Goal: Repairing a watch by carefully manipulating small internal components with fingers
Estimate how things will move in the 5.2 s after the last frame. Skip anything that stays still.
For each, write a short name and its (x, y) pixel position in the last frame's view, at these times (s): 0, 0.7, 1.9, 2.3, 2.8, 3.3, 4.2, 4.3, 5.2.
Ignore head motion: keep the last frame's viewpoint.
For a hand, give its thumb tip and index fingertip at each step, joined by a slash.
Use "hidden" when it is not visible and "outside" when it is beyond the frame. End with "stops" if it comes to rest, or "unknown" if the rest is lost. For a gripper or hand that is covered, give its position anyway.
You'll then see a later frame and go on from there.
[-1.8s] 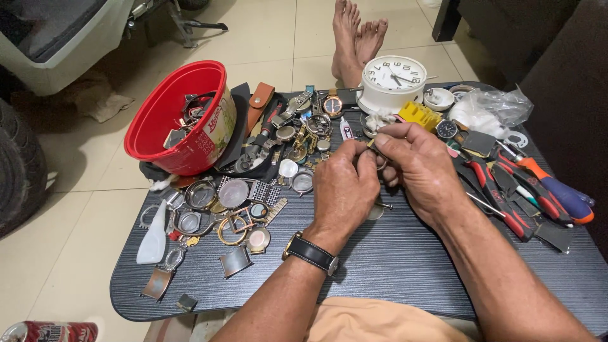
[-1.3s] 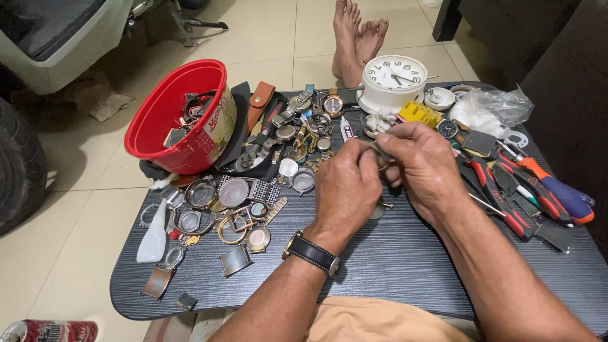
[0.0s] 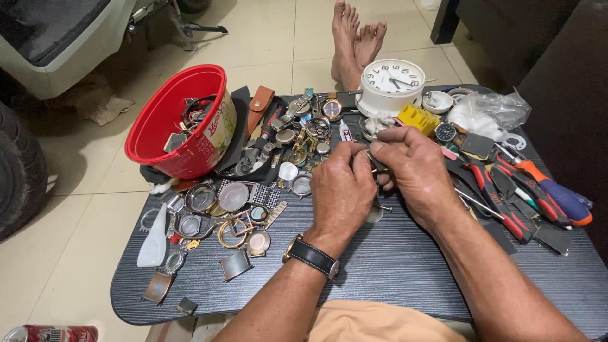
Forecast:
small gray and yellow sanding pad: (377, 161) (372, 156) (382, 149) (384, 148) (378, 155) (379, 156) (379, 158) (382, 153) (378, 159)
left hand: (360, 157)/(367, 153) (352, 152)/(362, 149) (371, 156)/(380, 150) (368, 156)/(379, 150) (369, 160)/(375, 158) (366, 154)/(372, 155) (365, 155)/(373, 153) (372, 157)/(378, 156) (358, 152)/(366, 150)
right hand: (372, 145)/(379, 137) (376, 145)/(380, 135) (382, 137)/(387, 132) (385, 136)/(385, 131) (374, 138)/(377, 137) (376, 137)/(376, 134) (373, 138)/(379, 137) (381, 133)/(385, 135) (372, 141)/(380, 138)

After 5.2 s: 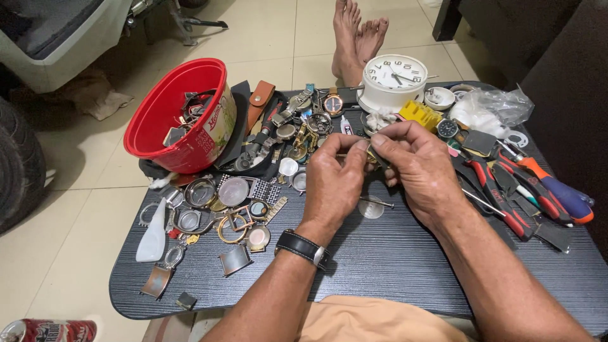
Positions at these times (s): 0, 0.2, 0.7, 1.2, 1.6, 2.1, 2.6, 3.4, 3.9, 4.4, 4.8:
round metal watch case: (369, 158) (381, 159) (381, 161) (372, 160) (373, 157) (375, 154) (376, 157) (384, 158) (381, 158) (378, 160) (374, 157)
small gray and yellow sanding pad: (378, 156) (384, 150) (383, 151) (379, 157) (381, 152) (382, 153) (384, 153) (393, 152) (386, 154) stops
left hand: (358, 148)/(366, 147) (372, 152)/(377, 150) (374, 156)/(378, 151) (360, 150)/(366, 147) (361, 150)/(367, 149) (363, 151)/(367, 142) (363, 154)/(362, 140) (371, 157)/(378, 151) (364, 156)/(374, 155) (363, 158)/(371, 155) (360, 155)/(369, 152)
right hand: (373, 137)/(380, 135) (382, 130)/(386, 130) (385, 131)/(389, 132) (371, 138)/(379, 131) (377, 135)/(377, 135) (379, 136)/(380, 133) (380, 137)/(380, 134) (390, 135)/(390, 129) (382, 137)/(385, 133) (377, 138)/(381, 134) (375, 139)/(375, 133)

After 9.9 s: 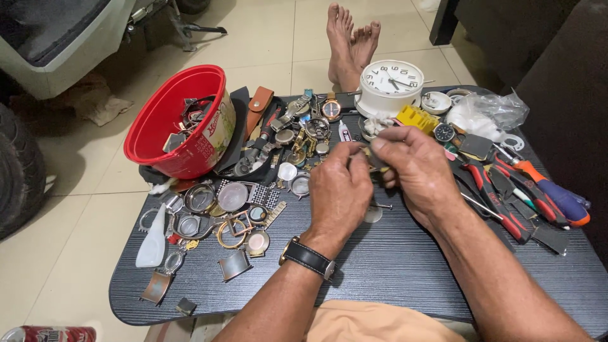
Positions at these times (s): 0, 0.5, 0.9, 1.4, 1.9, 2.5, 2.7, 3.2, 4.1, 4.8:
round metal watch case: (369, 161) (375, 160) (381, 158) (374, 160) (382, 161) (365, 157) stops
small gray and yellow sanding pad: (376, 159) (385, 154) (392, 154) (384, 157) (390, 159) (386, 156) (375, 161) (381, 157) stops
left hand: (355, 158)/(367, 153) (360, 156)/(366, 154) (378, 160)/(378, 159) (360, 147)/(369, 165) (367, 148)/(378, 169) (352, 141)/(364, 160) (351, 143)/(363, 159) (358, 148)/(369, 161) (356, 151)/(365, 154) (357, 151)/(364, 153)
right hand: (373, 142)/(378, 136) (384, 136)/(386, 133) (391, 137)/(390, 132) (380, 143)/(382, 136) (381, 137)/(386, 134) (385, 140)/(386, 130) (374, 146)/(378, 139) (382, 142)/(387, 136) (380, 145)/(380, 136) (375, 146)/(373, 133)

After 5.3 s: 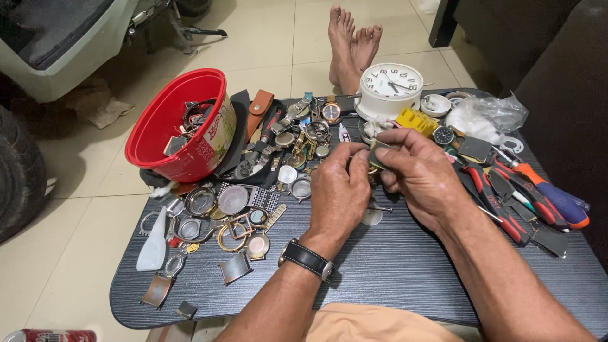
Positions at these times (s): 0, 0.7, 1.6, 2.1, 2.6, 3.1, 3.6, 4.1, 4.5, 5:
round metal watch case: (371, 162) (375, 159) (374, 157) (377, 159) (377, 164) (383, 168) (375, 166) (373, 165) (375, 164) (366, 163)
left hand: (360, 154)/(369, 152) (357, 156)/(365, 150) (357, 153)/(365, 152) (363, 154)/(368, 154) (364, 155)/(368, 155) (370, 161)/(375, 163) (362, 163)/(367, 159) (362, 158)/(374, 155) (359, 162)/(369, 158) (349, 157)/(358, 154)

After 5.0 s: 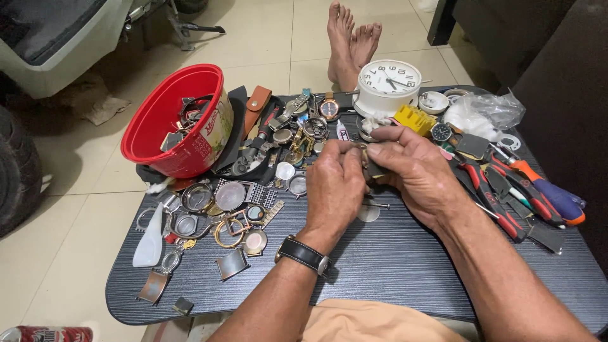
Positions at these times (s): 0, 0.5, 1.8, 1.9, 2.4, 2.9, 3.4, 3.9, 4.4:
round metal watch case: (365, 160) (369, 162) (369, 163) (375, 162) (368, 160) (376, 163) (373, 156) (375, 157) (378, 160)
small gray and yellow sanding pad: (375, 164) (375, 162) (377, 160) (382, 152) (378, 163) (381, 154) (388, 158) (388, 155) (386, 153)
left hand: (348, 154)/(357, 151) (355, 157)/(360, 152) (355, 156)/(369, 156) (359, 155)/(372, 156) (356, 156)/(359, 148) (358, 159)/(365, 157) (366, 156)/(367, 153) stops
right hand: (366, 146)/(373, 134) (367, 143)/(374, 136) (371, 138)/(378, 136) (379, 133)/(384, 135) (369, 144)/(374, 137) (377, 136)/(384, 133) (382, 135)/(390, 131) (383, 134)/(390, 133) (383, 133)/(389, 136)

